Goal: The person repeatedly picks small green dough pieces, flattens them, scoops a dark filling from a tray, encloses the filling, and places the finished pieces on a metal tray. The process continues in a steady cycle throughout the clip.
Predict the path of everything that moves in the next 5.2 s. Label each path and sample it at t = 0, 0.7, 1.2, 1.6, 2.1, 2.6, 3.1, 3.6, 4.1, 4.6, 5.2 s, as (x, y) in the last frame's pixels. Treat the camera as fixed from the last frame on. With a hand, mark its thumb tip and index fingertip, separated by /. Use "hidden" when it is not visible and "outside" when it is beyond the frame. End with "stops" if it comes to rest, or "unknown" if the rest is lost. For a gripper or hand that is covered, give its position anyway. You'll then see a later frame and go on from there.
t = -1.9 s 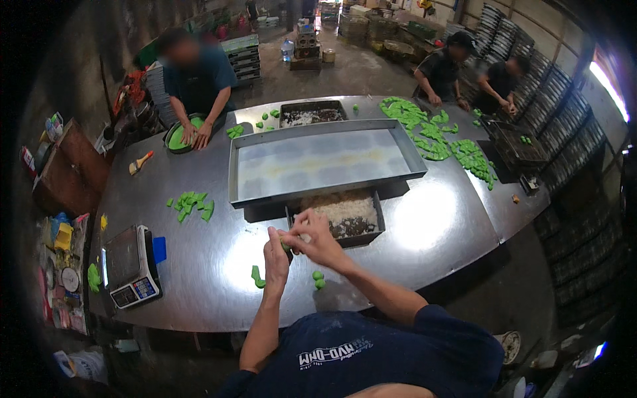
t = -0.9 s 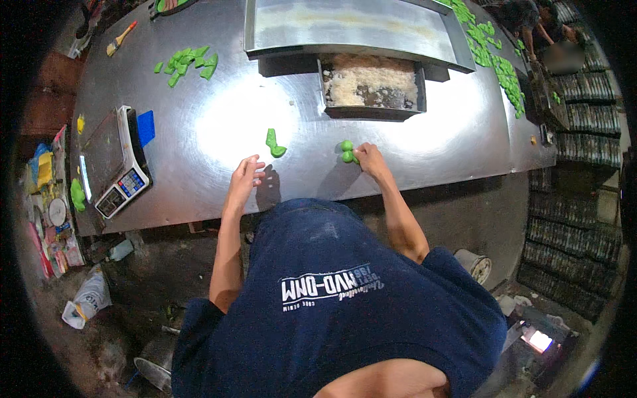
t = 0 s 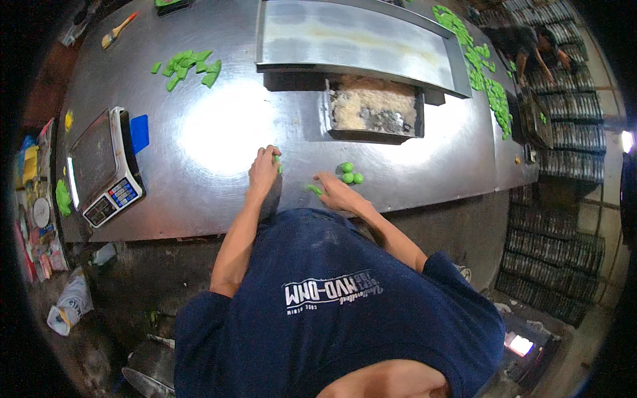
green dough piece: (314, 189) (349, 174) (381, 161) (383, 108) (367, 113) (379, 105) (407, 96) (408, 98) (406, 112) (422, 124) (409, 171)
left hand: (275, 162)/(275, 155) (374, 180)/(375, 162) (372, 173)/(375, 144) (353, 170)/(355, 162) (353, 138)/(355, 132) (361, 113)/(357, 91) (383, 98)/(377, 97) (383, 103)/(377, 88) (380, 96)/(376, 105) (400, 118)/(399, 101) (372, 139)/(389, 155)
right hand: (320, 196)/(314, 181) (347, 175)/(344, 165) (366, 148)/(361, 146) (374, 120)/(371, 112) (353, 119)/(350, 122) (386, 94)/(369, 99) (387, 103)/(390, 89) (396, 101)/(386, 98) (385, 119)/(388, 106) (402, 110)/(402, 105) (381, 140)/(382, 144)

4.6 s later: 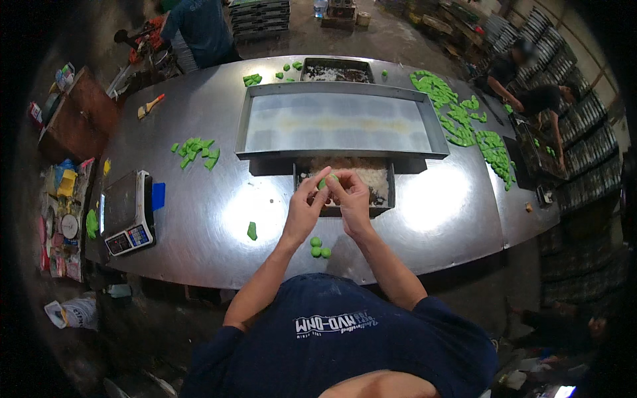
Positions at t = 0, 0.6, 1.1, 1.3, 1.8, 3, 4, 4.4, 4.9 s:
green dough ball: (326, 253) (326, 253) (326, 253) (326, 253) (328, 255) (270, 146) stops
green dough ball: (316, 242) (316, 242) (316, 242) (316, 241) (323, 246) (264, 141) (260, 136) stops
green dough ball: (316, 252) (316, 252) (316, 252) (317, 250) (321, 256) (263, 147) stops
green dough piece: (322, 184) (314, 225) (328, 236) (326, 244) (328, 249) (270, 140) (269, 135) stops
green dough piece: (252, 231) (252, 231) (252, 231) (252, 231) (252, 231) (252, 231) (263, 210) (292, 221) (326, 198)
left hand: (328, 186)/(330, 171) (289, 205)/(328, 222) (312, 248)/(304, 238) (313, 252)/(310, 229) (318, 261)/(320, 240) (216, 217)/(221, 215) (254, 206)/(249, 191) (295, 224)/(300, 206) (313, 222)/(306, 205)
right hand: (330, 179)/(332, 174) (313, 208)/(319, 212) (325, 242)/(325, 228) (325, 253)/(325, 237) (327, 258)/(323, 239) (263, 149)/(272, 133) (260, 217)/(262, 202) (291, 225)/(294, 216) (327, 190)/(323, 190)

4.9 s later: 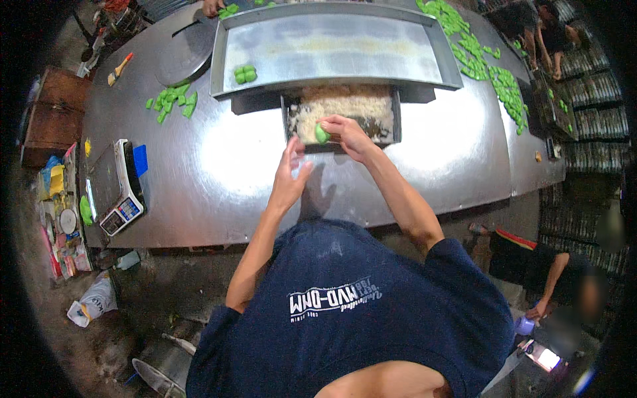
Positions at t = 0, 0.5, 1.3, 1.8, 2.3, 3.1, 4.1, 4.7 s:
green dough piece: (321, 132) (318, 120) (330, 124) (341, 107) (329, 112) (324, 109) (333, 109) (292, 148)
left hand: (308, 163)/(298, 143) (273, 147)/(278, 144) (266, 151)/(274, 148) (292, 120)/(293, 111) (322, 115)/(325, 111) (331, 114)/(312, 85) (340, 107)/(331, 84) (270, 124)/(298, 124)
right hand: (322, 124)/(318, 124) (316, 124)/(316, 114) (335, 131)/(330, 125) (337, 113)/(337, 105) (330, 118)/(326, 106) (331, 108)/(327, 103) (332, 106)/(329, 104) (289, 136)/(297, 128)

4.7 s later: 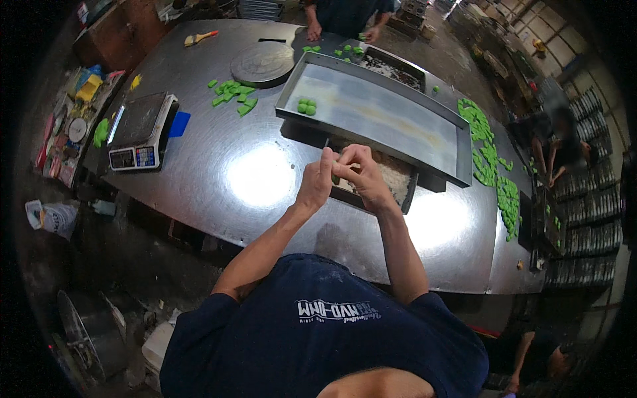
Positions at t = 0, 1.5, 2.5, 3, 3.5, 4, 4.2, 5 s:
green dough piece: (335, 175) (306, 224) stops
pair of green dough pieces: hidden (257, 108) (266, 215) stops
clump of green dough pieces: (228, 90) (228, 90) (230, 100) (192, 125) (189, 128) (194, 130) (227, 144) (273, 171)
left hand: (325, 151)/(341, 163) (259, 114)/(260, 109) (232, 96)/(233, 86) (185, 120)/(190, 121) (274, 179)/(271, 183) (197, 132)/(194, 130) (227, 143)/(234, 143) (280, 169)/(283, 170)
right hand: (336, 166)/(342, 164) (310, 216)/(312, 212) (314, 194)/(315, 192) (310, 205)/(310, 203) (297, 206)/(298, 204) (314, 222)/(314, 221) (296, 196)/(294, 198) (310, 201)/(312, 188)

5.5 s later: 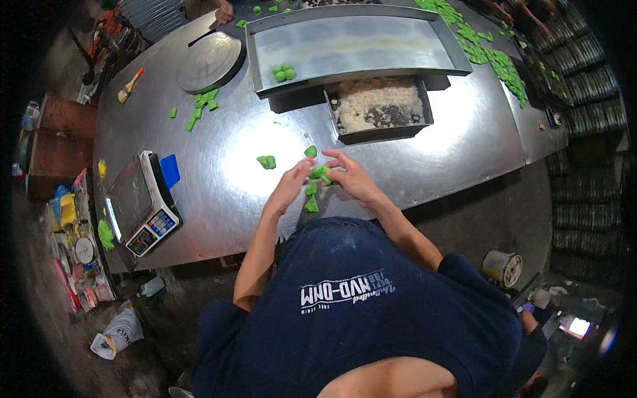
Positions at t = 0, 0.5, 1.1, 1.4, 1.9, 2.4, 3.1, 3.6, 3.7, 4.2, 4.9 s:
green dough piece: (320, 174) (377, 151) (375, 156) (370, 166) (341, 107) (370, 107) (366, 101) (370, 99) (375, 99) (371, 124) (346, 166)
small green dough piece: (310, 171) (254, 128) (260, 134) stops
left hand: (307, 166)/(310, 158) (271, 126)/(263, 123) (365, 148)/(368, 134) (373, 167)/(366, 151) (316, 152)/(320, 149) (337, 107)/(340, 105) (350, 95)/(359, 97) (360, 102)/(361, 98) (366, 104)/(369, 98) (351, 116)/(366, 108) (347, 156)/(343, 135)
right hand: (330, 170)/(324, 157) (372, 153)/(375, 143) (353, 165)/(348, 153) (355, 161)/(349, 159) (341, 116)/(338, 108) (365, 118)/(366, 106) (359, 105)/(357, 94) (367, 109)/(368, 102) (372, 100)/(373, 98) (367, 121)/(362, 109) (347, 147)/(345, 147)

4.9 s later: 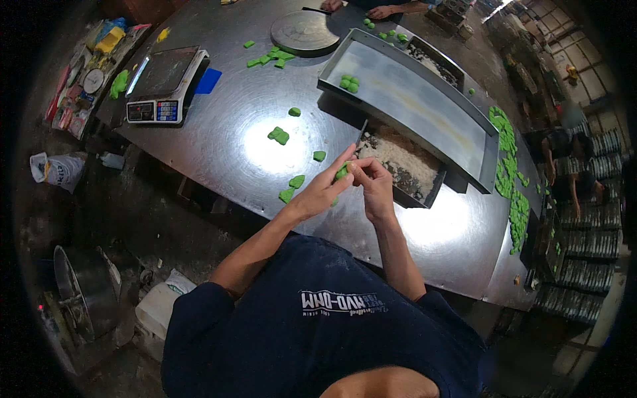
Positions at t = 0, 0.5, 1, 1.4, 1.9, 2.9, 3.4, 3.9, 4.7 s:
green dough piece: (318, 156) (318, 156) (318, 156) (318, 156) (300, 153) (365, 146) (368, 137) (366, 136) (387, 139)
green dough piece: (342, 172) (324, 164) (342, 179) (329, 194) (330, 196) stops
left hand: (347, 169)/(356, 155) (323, 142)/(337, 170) (314, 156)/(309, 150) (275, 134)/(282, 139) (280, 126)/(291, 129) (310, 195)/(310, 182) (232, 210)/(236, 208) (277, 175)/(279, 172) (390, 145)/(394, 139)
right hand: (352, 166)/(350, 166) (331, 146)/(333, 156) (334, 189)/(344, 177) (322, 203)/(333, 186) (300, 158)/(298, 147) (368, 142)/(367, 143) (366, 140)/(369, 131) (361, 135)/(363, 131) (390, 143)/(389, 141)

